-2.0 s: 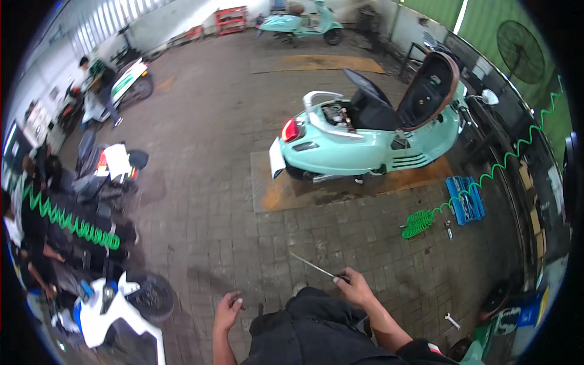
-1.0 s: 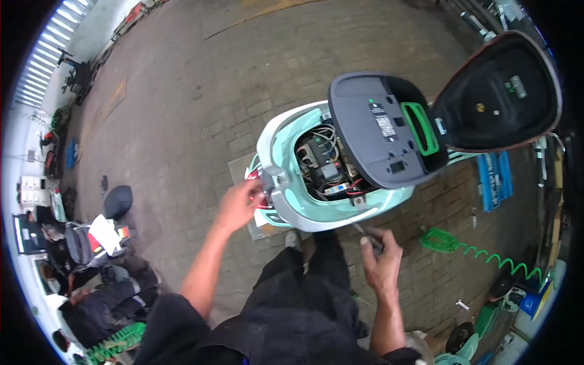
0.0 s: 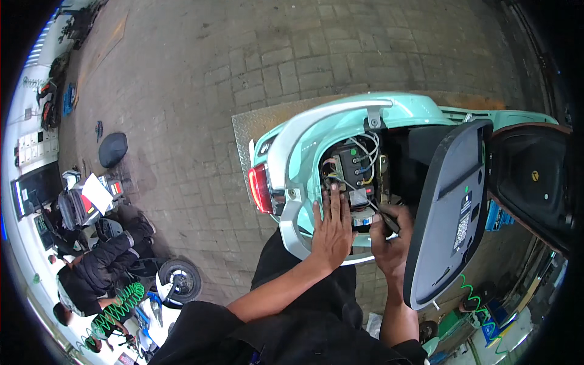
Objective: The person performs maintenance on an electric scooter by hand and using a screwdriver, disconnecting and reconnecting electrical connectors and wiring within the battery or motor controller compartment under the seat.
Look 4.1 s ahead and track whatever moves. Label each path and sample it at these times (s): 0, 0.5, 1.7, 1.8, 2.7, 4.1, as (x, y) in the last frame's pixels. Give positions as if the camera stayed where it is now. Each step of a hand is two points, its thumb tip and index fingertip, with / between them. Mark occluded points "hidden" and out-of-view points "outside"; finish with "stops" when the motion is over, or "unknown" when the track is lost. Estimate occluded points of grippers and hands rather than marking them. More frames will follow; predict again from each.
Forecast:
screwdriver with dark and amber handle: (380, 213) (364, 178) (362, 181) (364, 182) (361, 159) (355, 166)
left hand: (354, 228)/(342, 195) (359, 242)/(334, 196) (357, 233)/(337, 200) stops
right hand: (377, 220)/(382, 212) (366, 184)/(368, 176) (364, 187)/(367, 178) (364, 190)/(368, 180) (360, 161)/(367, 153) (355, 168)/(364, 158)

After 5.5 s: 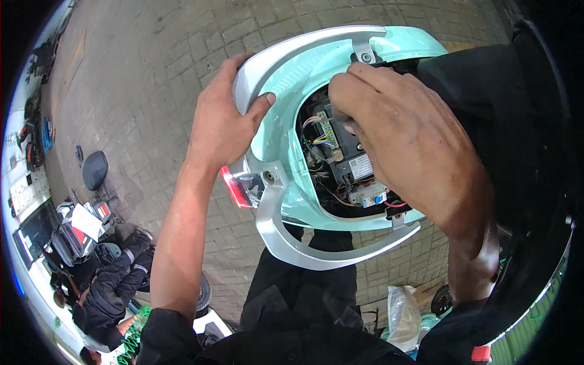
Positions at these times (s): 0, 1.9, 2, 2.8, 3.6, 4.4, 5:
screwdriver with dark and amber handle: (345, 119) hidden hidden hidden hidden (322, 123) (321, 123)
left hand: (269, 95)/(249, 60) (274, 99)/(252, 59) (274, 98)/(253, 59) (295, 139)/(310, 122) (305, 135)/(321, 117) (316, 132)/(322, 119) (319, 126)/(319, 112)
right hand: (356, 120)/(350, 103) (328, 135)/(317, 118) (327, 135)/(315, 117) (308, 131)/(278, 110) (315, 130)/(323, 95) (344, 123)/(346, 104) (336, 134)/(331, 107)

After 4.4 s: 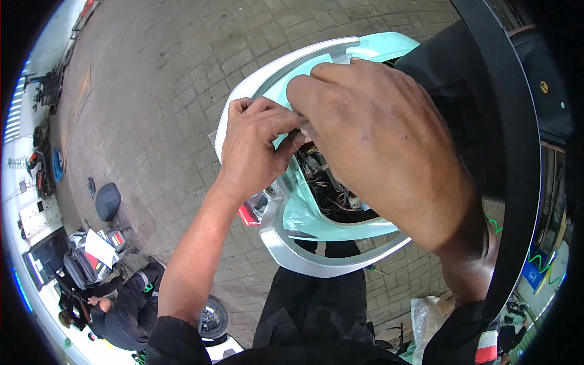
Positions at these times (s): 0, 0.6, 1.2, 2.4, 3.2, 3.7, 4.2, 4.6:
left hand: (306, 142)/(309, 128) (308, 135)/(305, 122) (307, 131)/(300, 122) (292, 137)/(301, 122) (301, 136)/(298, 126) (299, 137)/(298, 128) (304, 135)/(296, 125) (306, 138)/(295, 127)
right hand: (315, 119)/(314, 102) (306, 127)/(297, 104) (306, 117)/(299, 98) (293, 120)/(307, 108) (310, 125)/(306, 108) (304, 124)/(281, 111) (316, 111)/(294, 93) (312, 118)/(285, 100)

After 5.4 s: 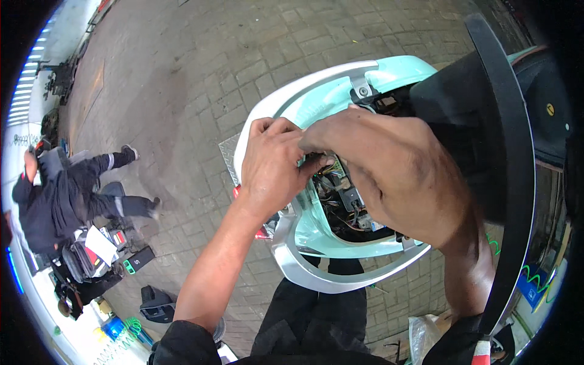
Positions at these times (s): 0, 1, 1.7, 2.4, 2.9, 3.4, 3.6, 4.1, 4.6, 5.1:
screwdriver with dark and amber handle: (321, 153) (333, 144) (323, 137) (330, 132) (324, 135) (329, 141) (330, 142) (329, 143) (323, 151) (331, 169)
left hand: (324, 164)/(321, 146) (331, 159)/(316, 148) (326, 154)/(309, 145) (322, 157)/(322, 139) (317, 155)/(316, 144) (325, 153)/(319, 143) (326, 152)/(318, 143) (325, 154)/(315, 142) (320, 158)/(315, 147) (319, 168)/(315, 155)
right hand: (343, 162)/(314, 141) (336, 195)/(335, 184) (341, 216)/(340, 214) (318, 141)/(334, 114) (342, 140)/(337, 115) (342, 137)/(332, 118) (346, 131)/(334, 117) (345, 139)/(326, 131) (337, 161)/(328, 138) (340, 191)/(348, 165)

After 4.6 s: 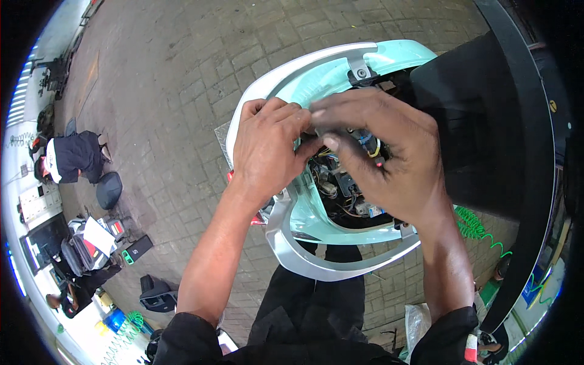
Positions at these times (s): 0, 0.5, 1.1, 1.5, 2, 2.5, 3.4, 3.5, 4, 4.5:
screwdriver with dark and amber handle: (317, 132) (325, 151) (306, 148) (309, 145) (313, 142) (317, 139) (289, 96) (238, 88) (219, 76) (236, 75)
left hand: (315, 140)/(309, 128) (313, 151)/(309, 137) (296, 147)/(313, 139) (296, 148)/(313, 135) (298, 149)/(306, 133) (304, 150)/(310, 135) (309, 128)/(292, 122) (288, 108)/(270, 110) (251, 93)/(250, 93) (265, 97)/(257, 91)
right hand: (330, 141)/(321, 117) (334, 173)/(342, 145) (322, 164)/(322, 144) (326, 159)/(318, 144) (312, 151)/(315, 125) (329, 159)/(317, 123) (357, 126)/(363, 96) (346, 143)/(343, 134) (323, 146)/(329, 139) (324, 138)/(323, 110)

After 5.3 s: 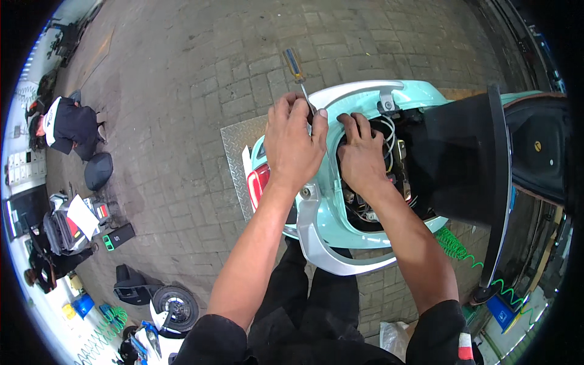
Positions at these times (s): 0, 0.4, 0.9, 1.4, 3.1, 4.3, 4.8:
screwdriver with dark and amber handle: (300, 82) (306, 83) (304, 88) (258, 89) (296, 78) stops
left hand: (319, 113)/(307, 104) (319, 113)/(305, 107) (319, 117)/(306, 114) (284, 104)/(287, 107) (326, 119)/(283, 88) (332, 115)/(285, 85) (335, 111)/(289, 82)
right hand: (342, 154)/(345, 152) (339, 148)/(341, 146) (370, 182)/(371, 175) (383, 281)/(386, 274) (384, 239)/(390, 226) (363, 144)/(362, 121) (354, 141)/(358, 127)

